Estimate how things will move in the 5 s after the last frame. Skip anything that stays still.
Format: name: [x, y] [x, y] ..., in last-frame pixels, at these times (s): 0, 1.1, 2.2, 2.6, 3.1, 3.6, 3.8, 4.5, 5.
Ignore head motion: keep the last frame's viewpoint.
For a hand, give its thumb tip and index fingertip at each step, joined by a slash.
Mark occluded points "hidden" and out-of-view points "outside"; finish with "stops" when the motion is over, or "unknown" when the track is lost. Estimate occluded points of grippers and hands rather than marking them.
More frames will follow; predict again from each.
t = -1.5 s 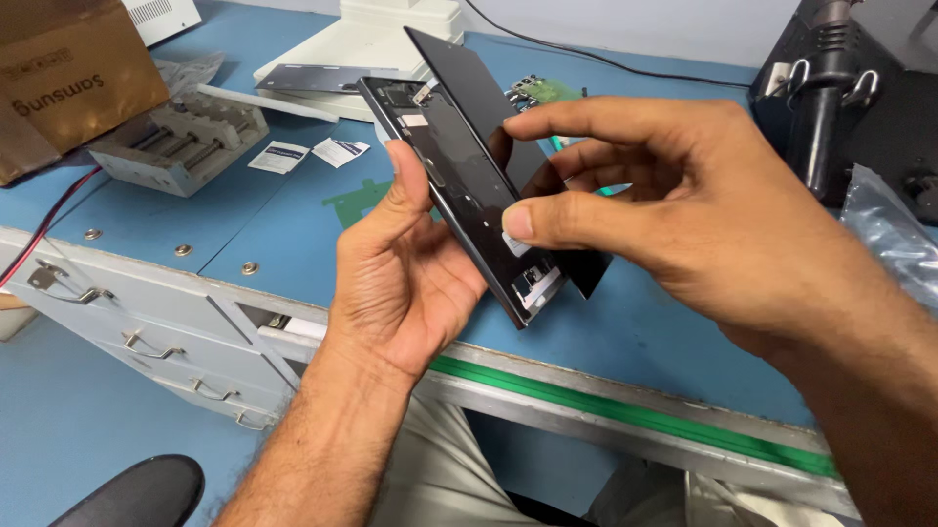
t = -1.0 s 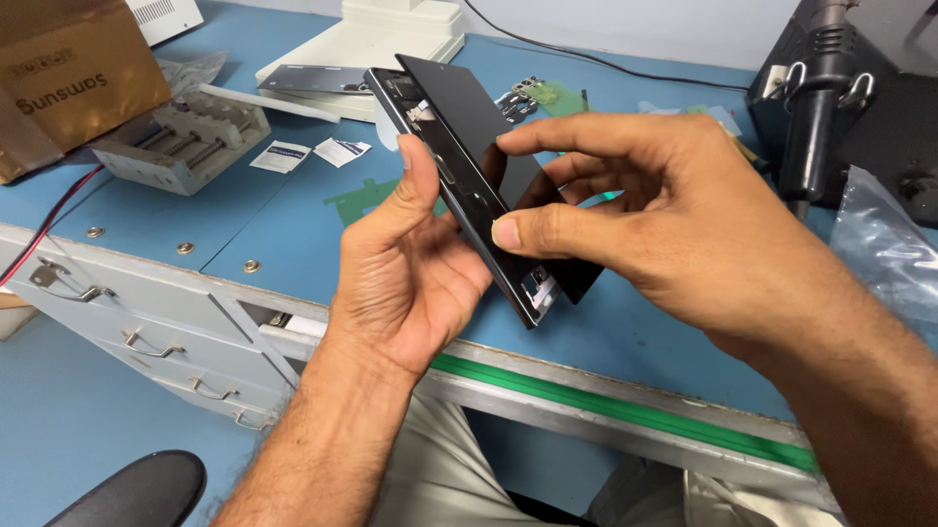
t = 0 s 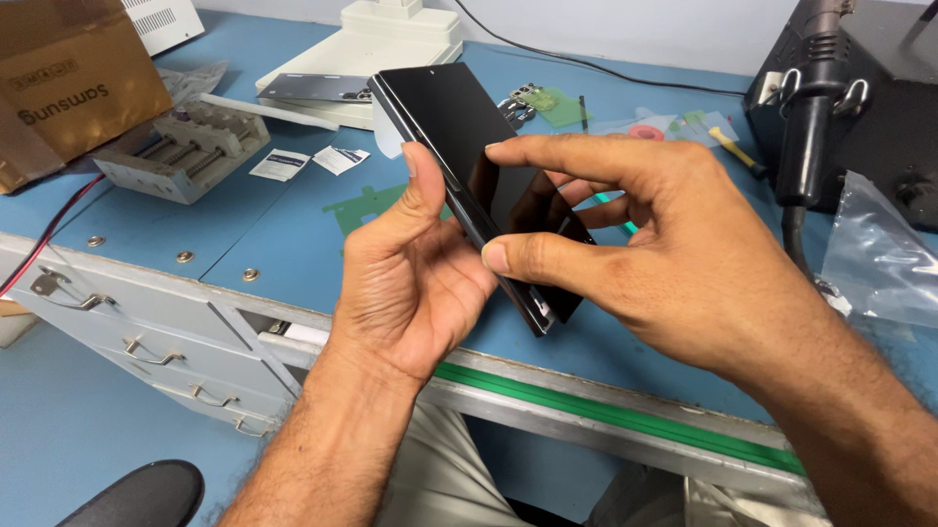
black phone display panel: [484, 179] [483, 187] [483, 189] [491, 181] [502, 203] [504, 211] [505, 209] [517, 182] [515, 183]
open smartphone body with battery: [466, 212] [466, 218] [457, 232] [468, 224] [485, 228] [487, 239] [489, 238] [485, 232] [482, 232]
left hand: [406, 146]/[491, 145] [412, 155]/[496, 152] [386, 165]/[495, 88] [413, 158]/[497, 95] [451, 188]/[449, 69] [471, 201]/[453, 85] [473, 200]/[457, 80] [446, 108]/[441, 98] [431, 90]/[440, 95]
right hand: [498, 260]/[492, 161] [498, 264]/[489, 167] [531, 287]/[497, 169] [516, 288]/[499, 156] [517, 277]/[493, 177] [521, 288]/[484, 189] [517, 285]/[484, 181] [519, 276]/[522, 156] [521, 268]/[518, 146]

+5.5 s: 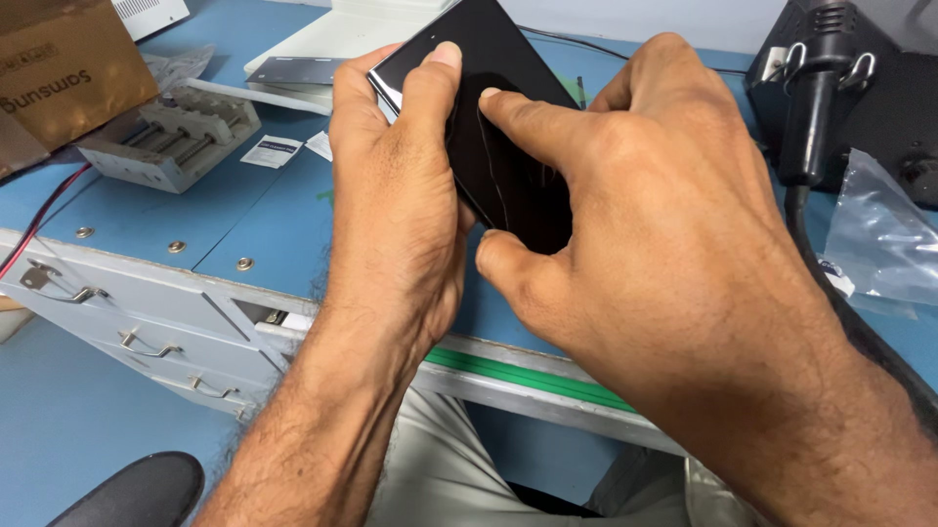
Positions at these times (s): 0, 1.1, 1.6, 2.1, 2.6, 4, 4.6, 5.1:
black phone display panel: [498, 139] [489, 109] [486, 107] [490, 109] [495, 94] [496, 125] [470, 132] [487, 107]
open smartphone body with battery: [472, 193] [465, 186] [462, 184] [462, 183] [467, 172] [475, 187] [470, 161] [487, 114]
left hand: [436, 56]/[434, 48] [335, 41]/[337, 33] [324, 32]/[336, 31] [324, 33]/[344, 30] [304, 10]/[332, 12] [338, 99]/[369, 127] [384, 43]/[404, 55] [469, 45]/[406, 44]
right hand: [516, 235]/[512, 99] [557, 246]/[720, 68] [565, 255]/[676, 93] [562, 256]/[683, 85] [700, 115]/[678, 122] [668, 112]/[663, 85] [604, 226]/[646, 121] [646, 168]/[620, 159]

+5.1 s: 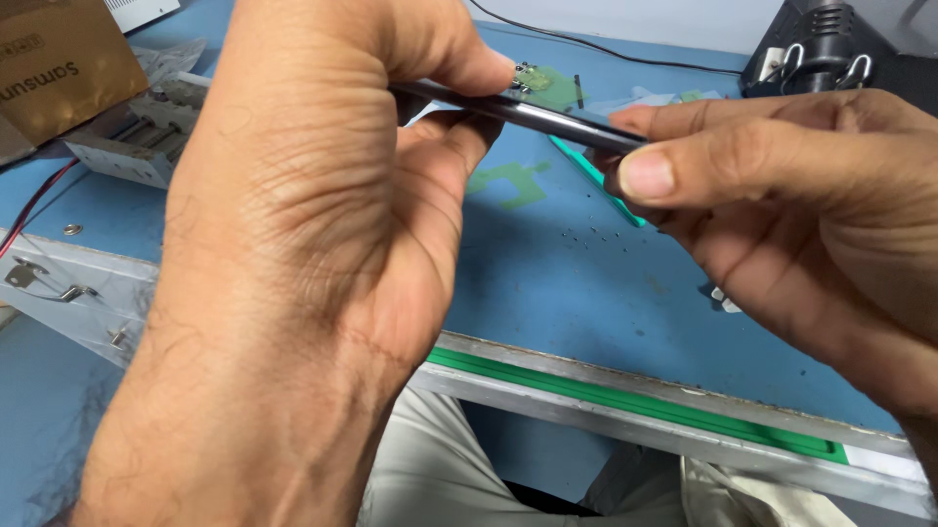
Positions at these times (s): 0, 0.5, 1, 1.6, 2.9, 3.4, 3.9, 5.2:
black phone display panel: [491, 100] [485, 49] [481, 43] [493, 41] [527, 61] [509, 62] [480, 114] [487, 129]
open smartphone body with battery: [491, 107] [470, 59] [458, 61] [462, 100] [527, 61] [509, 62] [480, 114] [487, 129]
left hand: [475, 33]/[408, 32] [583, 113]/[556, 100] [595, 114]/[568, 80] [610, 156]/[484, 57] [647, 195]/[614, 131] [638, 203]/[529, 269] [593, 243]/[536, 172] [613, 244]/[515, 203]
right hand: [653, 163]/[624, 155] [668, 164]/[663, 81] [660, 172]/[673, 62] [728, 100]/[718, 72] [837, 30]/[815, 21] [822, 47]/[801, 64] [675, 126]/[707, 182] [591, 56]/[615, 114]

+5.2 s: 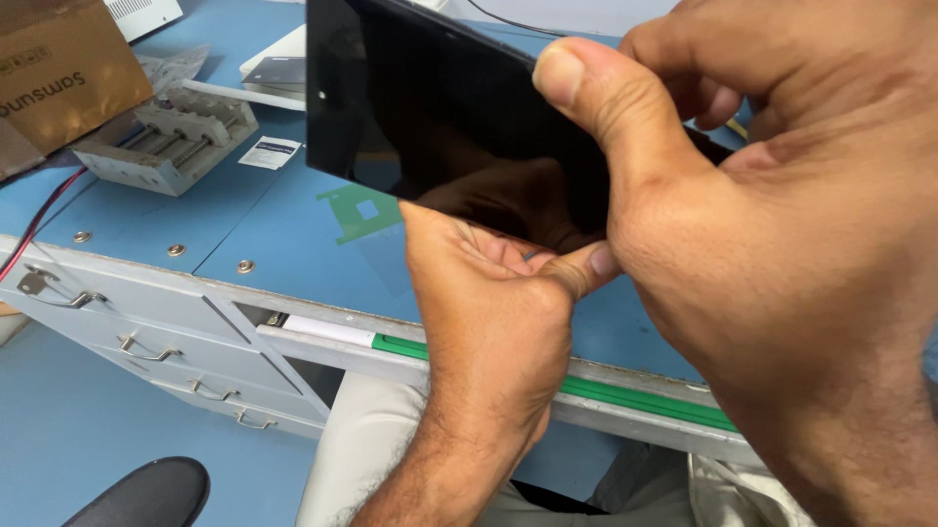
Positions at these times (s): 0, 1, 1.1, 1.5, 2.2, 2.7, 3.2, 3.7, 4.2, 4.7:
black phone display panel: [484, 132] [488, 161] [487, 155] [577, 179] [600, 176] [599, 184] [601, 178] [627, 200] [634, 210] [598, 219]
open smartphone body with battery: [484, 132] [488, 161] [487, 155] [577, 179] [586, 191] [588, 191] [594, 181] [627, 200] [634, 210] [598, 219]
left hand: [607, 244]/[512, 205] [609, 269]/[520, 202] [625, 266]/[521, 170] [545, 248]/[489, 142] [574, 171]/[521, 118] [552, 162]/[462, 67] [557, 140]/outside [572, 177]/[509, 32] [576, 163]/[513, 68] [535, 100]/[492, 56]
right hand: [583, 63]/[606, 118] [514, 64]/[541, 83] [533, 64]/[552, 79] [641, 90]/[625, 106] [630, 98]/[616, 119] [647, 95]/[637, 129] [667, 55]/[656, 125] [644, 36]/[650, 31] [716, 8]/[691, 58] [689, 53]/[662, 80]

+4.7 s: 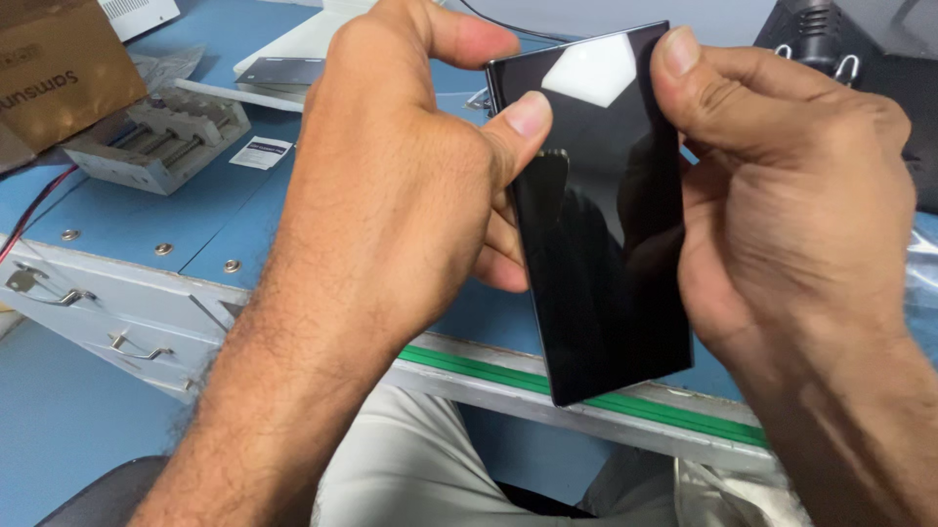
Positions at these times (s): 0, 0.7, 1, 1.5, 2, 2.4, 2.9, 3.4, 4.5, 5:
black phone display panel: [598, 217] [589, 243] [597, 251] [604, 281] [569, 187] hidden hidden hidden hidden hidden
open smartphone body with battery: [598, 217] [589, 243] [597, 251] [604, 281] [588, 202] [513, 248] [508, 272] [500, 306] [530, 207] [512, 229]
left hand: [534, 96]/[490, 52] [504, 83]/[487, 103] [562, 109]/[516, 130] [509, 161]/[491, 168] [639, 211]/[504, 134] [522, 225]/[568, 198] [518, 164]/[545, 203] [521, 193]/[513, 209] [522, 212]/[515, 233] [508, 230]/[483, 255]
right hand: [689, 48]/[662, 76] [655, 97]/[628, 105] [599, 112]/[599, 90] [601, 123]/[581, 118] [586, 52]/[588, 70] [619, 67]/[603, 83] [609, 134]/[578, 156] [576, 187]/[549, 206] [559, 251]/[530, 241] [528, 264]/[514, 272]

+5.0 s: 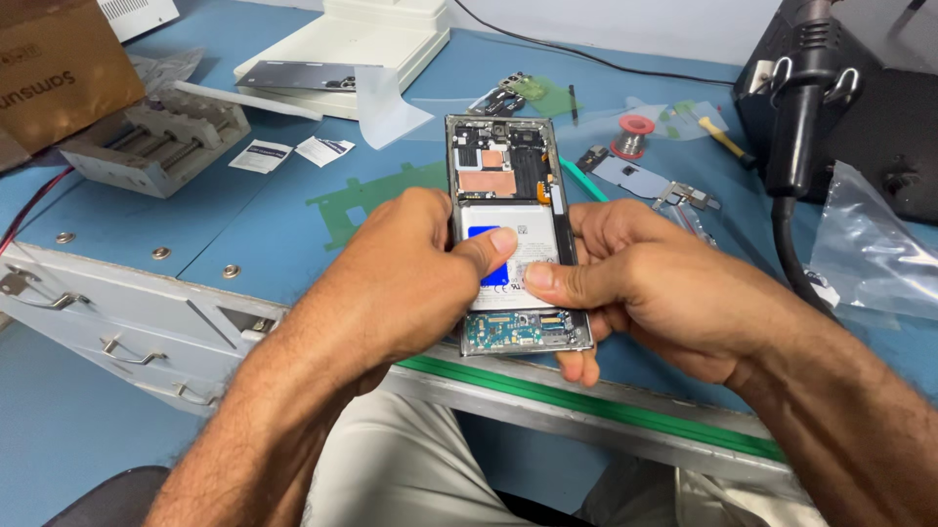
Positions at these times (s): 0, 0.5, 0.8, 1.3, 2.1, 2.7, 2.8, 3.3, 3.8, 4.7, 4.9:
open smartphone body with battery: [513, 234] [509, 238] [523, 220] [525, 259] [543, 277] [549, 287] [549, 287] [542, 289] [495, 198] [517, 202] [517, 204]
left hand: [509, 235]/[483, 260] [489, 241]/[456, 265] [504, 241]/[497, 239] [498, 238]/[510, 205] [533, 255]/[528, 214] [490, 183]/[482, 216] [490, 182]/[474, 217] [498, 172]/[517, 169] [433, 141]/[468, 163] [545, 245]/[469, 234] [548, 236]/[476, 246]
right hand: [529, 269]/[515, 277] [524, 274]/[522, 282] [534, 271]/[505, 242] [555, 285]/[518, 231] [583, 245]/[544, 246] [580, 183]/[571, 199] [575, 184]/[570, 202] [582, 191]/[559, 209] [551, 228]/[516, 216] [535, 244]/[541, 269] [543, 247]/[544, 276]

